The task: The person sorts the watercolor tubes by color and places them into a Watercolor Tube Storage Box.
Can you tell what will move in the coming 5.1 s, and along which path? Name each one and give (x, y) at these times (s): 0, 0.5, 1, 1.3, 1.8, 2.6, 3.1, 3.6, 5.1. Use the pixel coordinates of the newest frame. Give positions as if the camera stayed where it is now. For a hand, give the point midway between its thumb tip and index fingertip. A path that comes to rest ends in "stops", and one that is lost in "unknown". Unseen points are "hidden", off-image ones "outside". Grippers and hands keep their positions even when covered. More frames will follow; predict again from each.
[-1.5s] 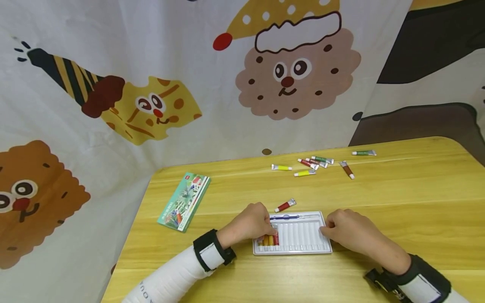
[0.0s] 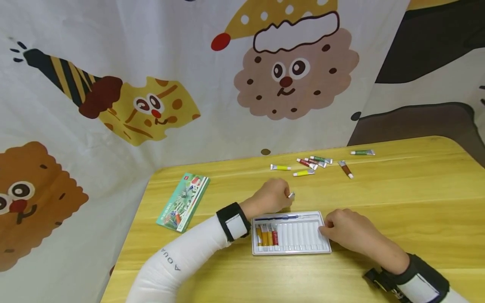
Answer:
red paint tube: (289, 197) (275, 188) (271, 218) (274, 233) (277, 238) stops
left hand: (292, 203) (283, 190) (275, 215) (276, 227) (279, 236) (280, 241) (281, 243) (280, 243) (276, 231)
right hand: (328, 235) (329, 235) (328, 235) (328, 235) (328, 235) (328, 235) (328, 235) (328, 235) (313, 171)

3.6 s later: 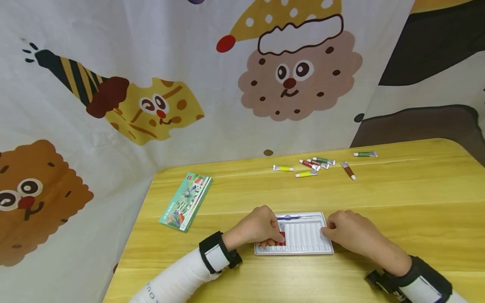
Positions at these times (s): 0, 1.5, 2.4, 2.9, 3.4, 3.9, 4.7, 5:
red paint tube: (308, 164) (307, 165) (299, 191) (296, 206) (290, 213) (287, 230) (289, 239) (289, 239)
left hand: (283, 243) (279, 231) (288, 199) (302, 214) (296, 219) (290, 233) (288, 238) (288, 237)
right hand: (330, 236) (315, 172) (302, 196) (299, 210) (317, 214) (331, 235) stops

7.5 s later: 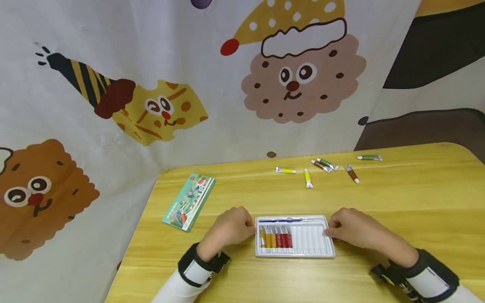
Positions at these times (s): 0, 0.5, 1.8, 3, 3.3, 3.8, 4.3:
reddish-brown paint tube: (352, 174) (352, 174) (351, 172) (307, 216) (298, 228) (294, 237) (294, 238)
right hand: (333, 237) (334, 238) (357, 179) (308, 222) (298, 234) (294, 243) (293, 242)

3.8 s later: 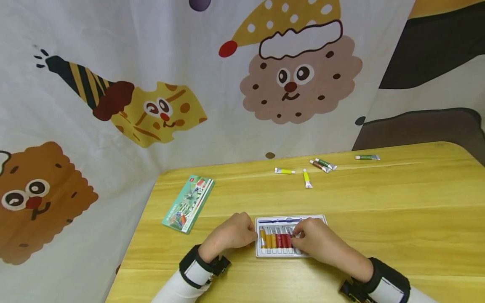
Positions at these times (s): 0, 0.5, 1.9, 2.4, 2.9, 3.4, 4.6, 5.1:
dark brown paint tube: (319, 166) (319, 166) (319, 166) (319, 166) (319, 166) (317, 166) (328, 174) (327, 178)
right hand: (294, 243) (293, 242) (297, 248) (297, 248) (309, 209) (324, 171) (331, 182) (331, 183)

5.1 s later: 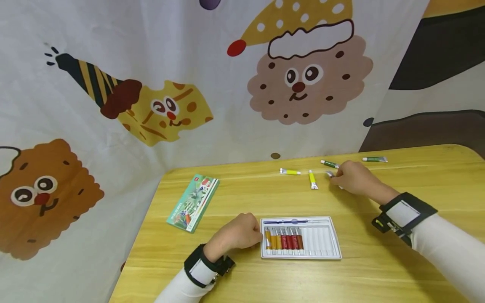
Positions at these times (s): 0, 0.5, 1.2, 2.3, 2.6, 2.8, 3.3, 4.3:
dark brown paint tube: (334, 179) (326, 195) (306, 238) (304, 240) stops
right hand: (337, 184) (328, 200) (308, 243) (309, 249) (310, 249) (309, 249) (310, 250) (310, 220)

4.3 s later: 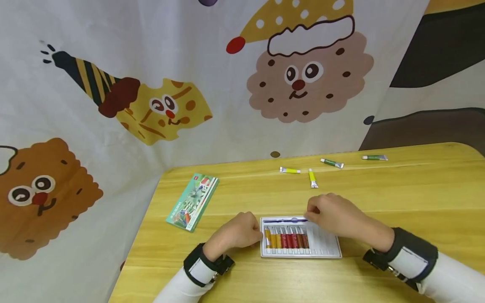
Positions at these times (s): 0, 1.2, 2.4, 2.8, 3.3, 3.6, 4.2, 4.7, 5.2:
lemon yellow paint tube: (312, 178) (325, 176) (320, 217) (313, 232) (312, 237) stops
right hand: (310, 219) (332, 181) (321, 222) (315, 237) (313, 244) (314, 244) (317, 250) stops

